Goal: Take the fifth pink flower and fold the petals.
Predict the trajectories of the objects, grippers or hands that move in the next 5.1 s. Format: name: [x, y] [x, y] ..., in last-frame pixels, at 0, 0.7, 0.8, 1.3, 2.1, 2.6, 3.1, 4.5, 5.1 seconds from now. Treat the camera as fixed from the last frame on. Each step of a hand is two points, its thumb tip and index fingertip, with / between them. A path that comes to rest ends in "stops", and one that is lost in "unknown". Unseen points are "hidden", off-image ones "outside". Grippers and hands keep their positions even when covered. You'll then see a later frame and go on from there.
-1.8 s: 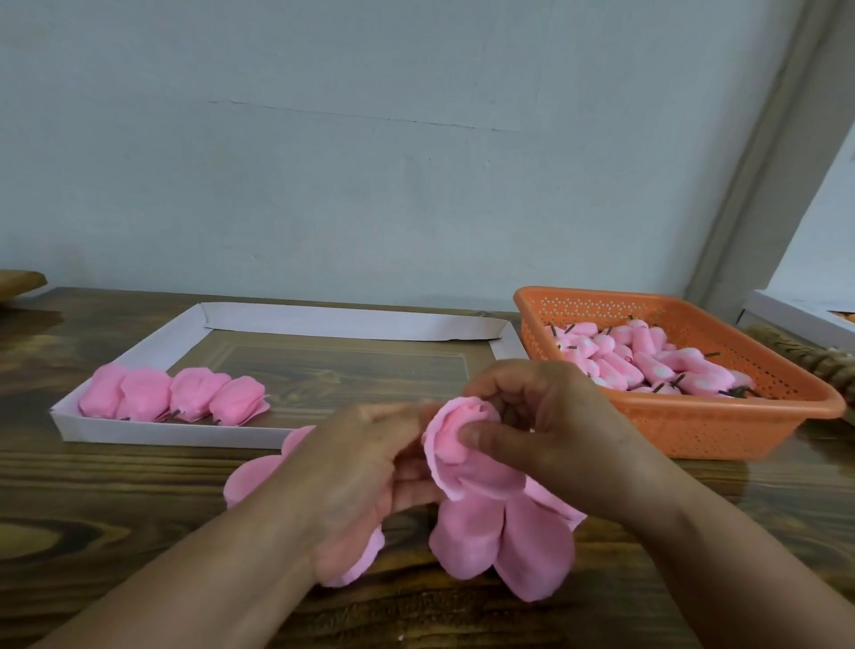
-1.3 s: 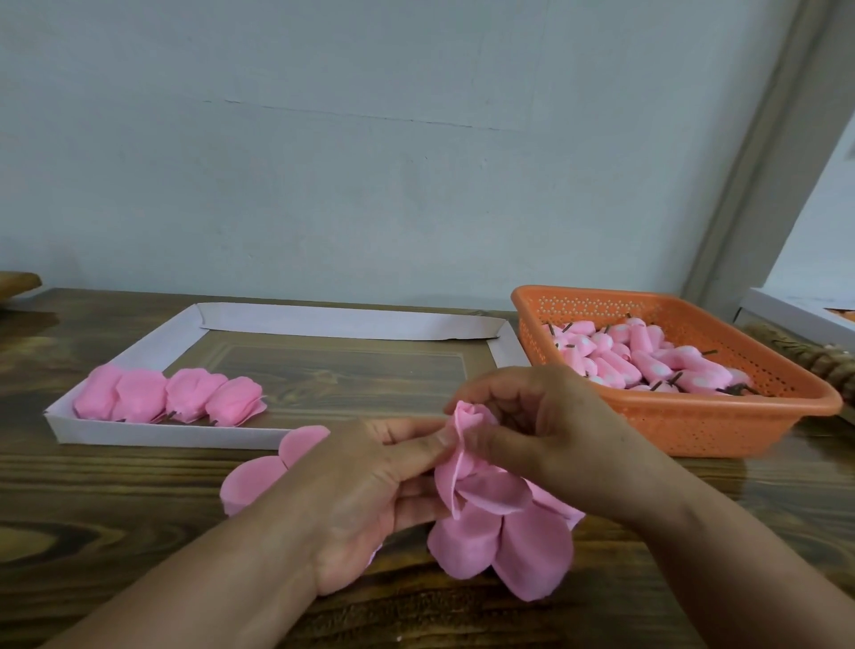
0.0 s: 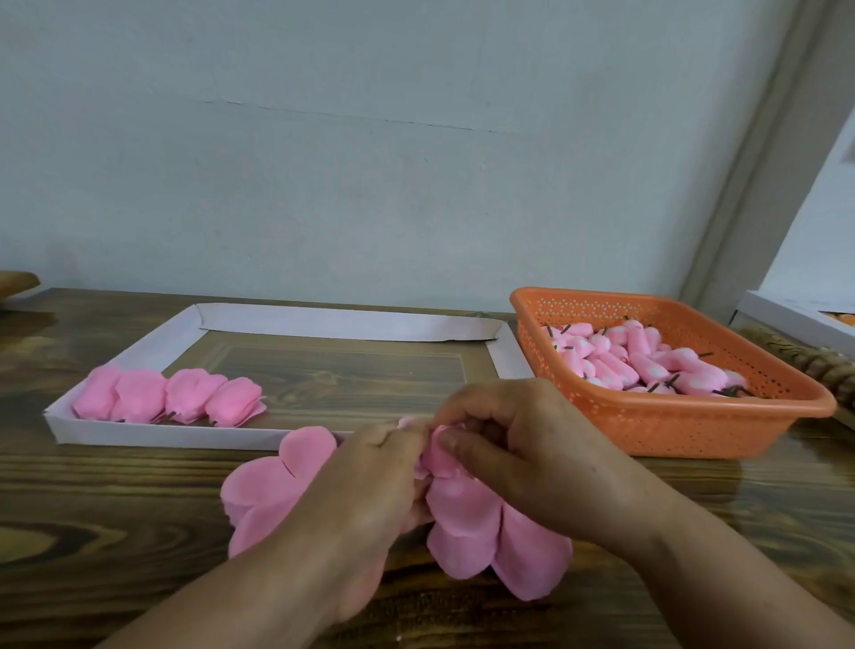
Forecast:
pink rose bud with stem: [444, 455] [458, 423] [458, 424] [443, 447] [437, 457] [467, 448] [460, 438] [470, 446] [462, 440]
left hand: [434, 429]/[468, 453] [474, 464]/[488, 430] [477, 438]/[491, 440] [424, 405]/[470, 431] [410, 373]/[510, 430] [463, 442]/[467, 437] [465, 436]/[491, 435] [468, 453]/[496, 447] [459, 446]/[487, 447]
right hand: [442, 433]/[430, 456] [481, 385]/[470, 407] [478, 390]/[464, 411] [450, 413]/[441, 441] [435, 428]/[418, 422] [461, 408]/[470, 420] [509, 430]/[472, 387] [467, 424]/[467, 425] [477, 388]/[480, 411]

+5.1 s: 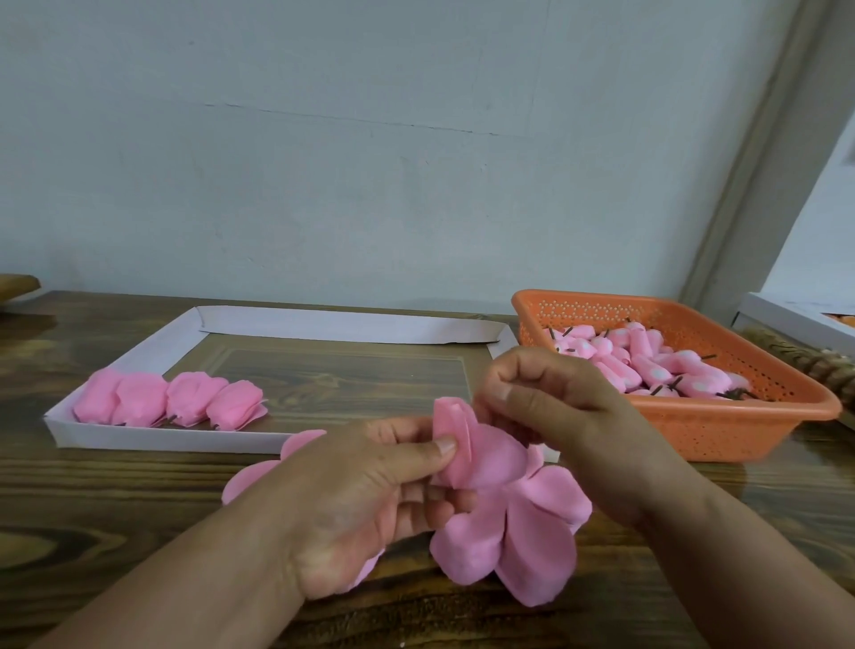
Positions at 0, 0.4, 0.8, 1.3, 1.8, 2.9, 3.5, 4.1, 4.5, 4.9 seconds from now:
pink rose bud with stem: [465, 444] [445, 429] [447, 428] [441, 429] [443, 429] [447, 431] [438, 433] [448, 433] [444, 430] [447, 422]
left hand: [462, 450]/[490, 451] [441, 437]/[466, 434] [446, 439]/[473, 433] [442, 430]/[474, 437] [436, 419]/[478, 422] [456, 421]/[479, 437] [457, 450]/[479, 447] [478, 481]/[483, 457] [457, 470]/[487, 453] [491, 450]/[487, 452]
right hand: [480, 392]/[484, 415] [460, 461]/[453, 452] [455, 470]/[439, 449] [468, 521]/[462, 479] [493, 492]/[487, 418] [441, 496]/[435, 432] [438, 481]/[429, 420] [455, 427]/[455, 441] [456, 420]/[466, 443] [458, 419]/[467, 436]

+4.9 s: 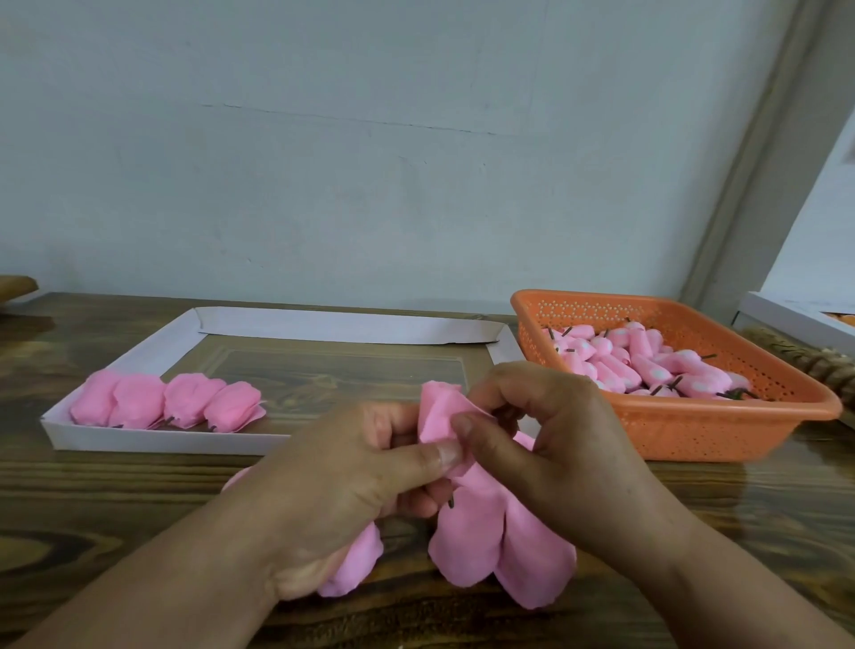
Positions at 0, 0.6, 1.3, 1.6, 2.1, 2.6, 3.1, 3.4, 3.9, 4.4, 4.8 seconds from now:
pink rose bud with stem: [445, 423] [465, 461] [463, 437] [470, 433] [475, 435] [470, 426] [478, 460] [475, 476] [484, 485] [461, 402] [441, 395]
left hand: [489, 451]/[485, 453] [472, 482]/[501, 457] [436, 424]/[444, 425] [447, 431]/[473, 415] [469, 438]/[486, 403] [464, 442]/[484, 449] [485, 463]/[500, 480] [483, 472]/[482, 484] [491, 487]/[502, 494] [456, 428]/[490, 411] [452, 421]/[478, 394]
right hand: [456, 420]/[465, 437] [454, 428]/[462, 432] [458, 399]/[464, 411] [465, 391]/[466, 403] [461, 394]/[465, 405] [511, 442]/[473, 401] [501, 474]/[495, 472] [490, 471]/[492, 477] [480, 477]/[479, 480] [460, 399]/[507, 421] [446, 409]/[452, 407]

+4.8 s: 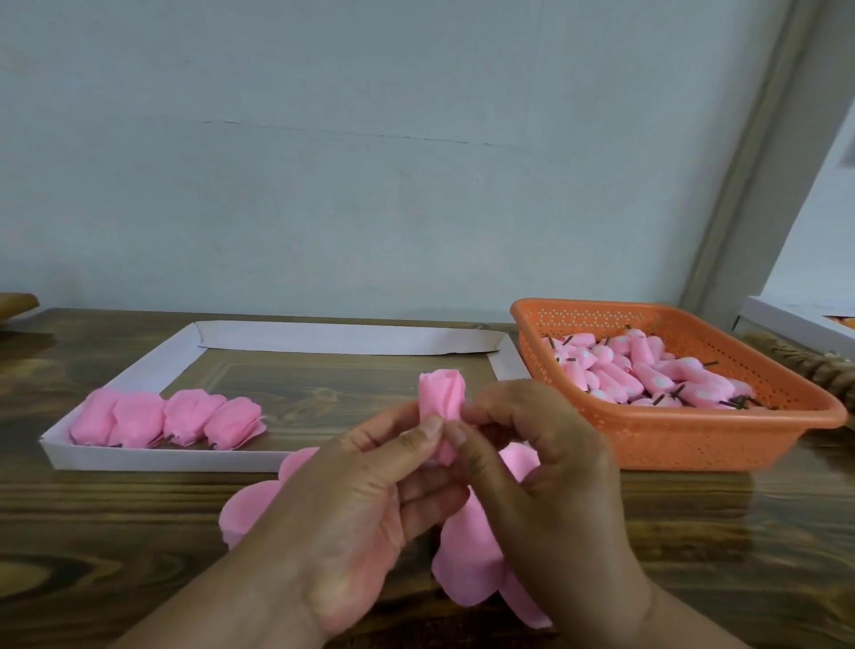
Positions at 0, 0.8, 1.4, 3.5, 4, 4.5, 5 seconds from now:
pink rose bud with stem: [442, 412] [435, 417] [397, 445] [377, 419] [396, 401] [378, 383] [315, 383]
left hand: [453, 440]/[480, 411] [459, 438]/[492, 421] [433, 501]/[468, 424] unknown
right hand: [447, 426]/[453, 424] [441, 449]/[436, 415] [403, 506]/[389, 467] [375, 479]/[379, 457] [396, 459]/[413, 472] [422, 429]/[427, 439] [489, 398]/[492, 404]

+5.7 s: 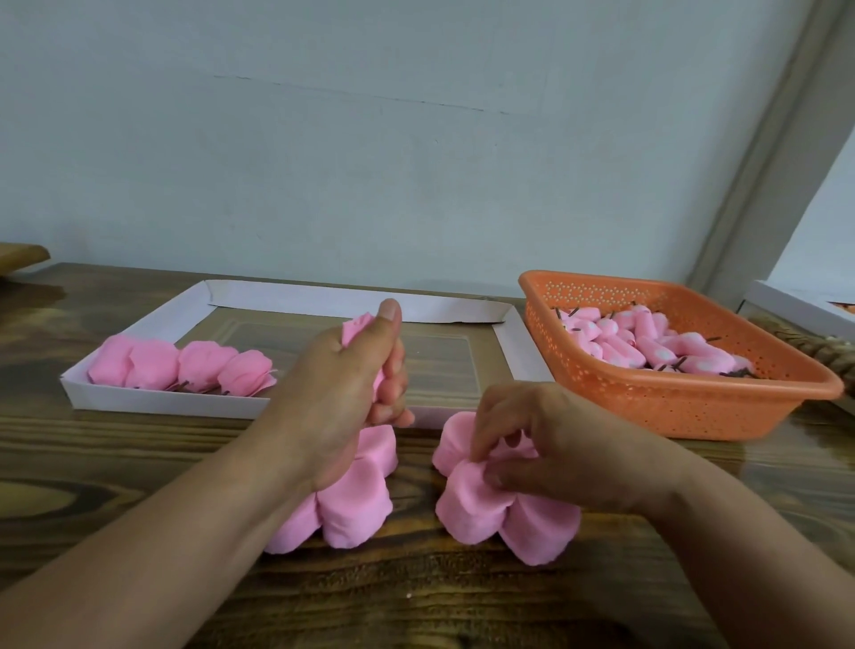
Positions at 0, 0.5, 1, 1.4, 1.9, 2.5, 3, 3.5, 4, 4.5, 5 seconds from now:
pink rose bud with stem: [362, 348] [377, 364] [421, 407] [426, 410] [435, 414] [408, 402] [413, 407] [428, 418] [421, 430] [411, 407] [422, 409]
pink five-petal sheet: [501, 471] [502, 450] [509, 403] [494, 407] [514, 395] [481, 389] [479, 400] [498, 396] [479, 423] [452, 376] [456, 375]
left hand: [396, 300]/[395, 369] [413, 317]/[415, 389] [465, 359]/[445, 446] [463, 351]/[448, 433] [468, 354]/[464, 438] [417, 323]/[427, 386] [426, 331]/[431, 394] [445, 342]/[449, 407] [437, 359]/[441, 420] [421, 350]/[476, 396] [430, 362]/[492, 385]
right hand: [477, 471]/[467, 470] [502, 439]/[501, 437] [511, 367]/[521, 372] [502, 365]/[506, 369] [517, 350]/[528, 360] [471, 395]/[459, 381] [488, 379]/[461, 345] [473, 371]/[502, 400] [480, 375]/[472, 360] [413, 436]/[448, 404] [421, 435]/[419, 420]

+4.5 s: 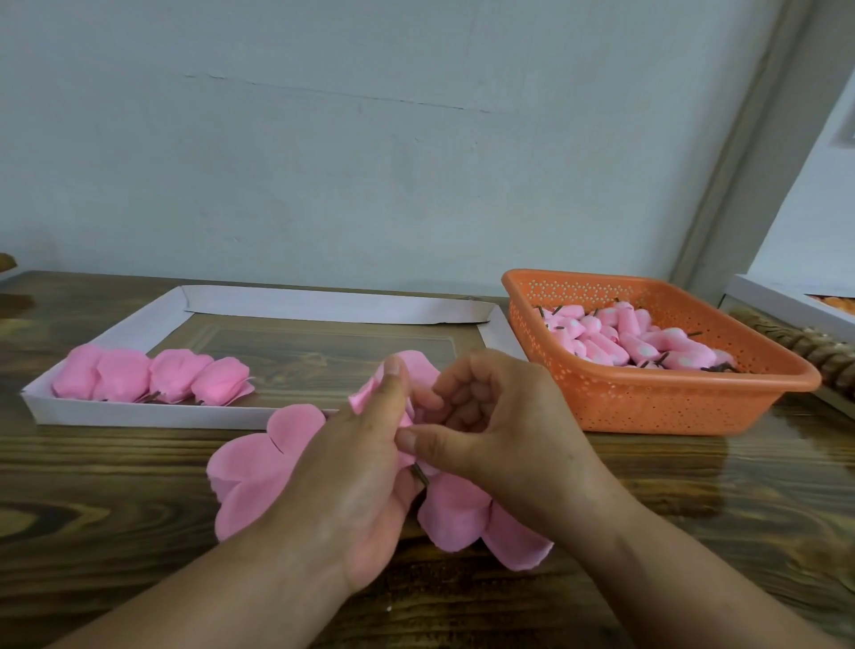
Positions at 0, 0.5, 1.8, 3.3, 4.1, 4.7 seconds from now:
pink rose bud with stem: [387, 412] [398, 414] [423, 411] [478, 359] [449, 401] [448, 394]
pink five-petal sheet: [421, 381] [423, 381] [436, 361] [433, 393] [420, 428] [420, 412]
left hand: [397, 353]/[455, 399] [406, 365]/[471, 388] [372, 352]/[506, 434] [409, 367]/[435, 368] [427, 372]/[445, 382] [414, 372]/[439, 380]
right hand: [389, 443]/[425, 409] [397, 442]/[395, 426] [399, 426]/[402, 443] [482, 354]/[485, 355] [456, 408]/[461, 405] [456, 400]/[452, 403]

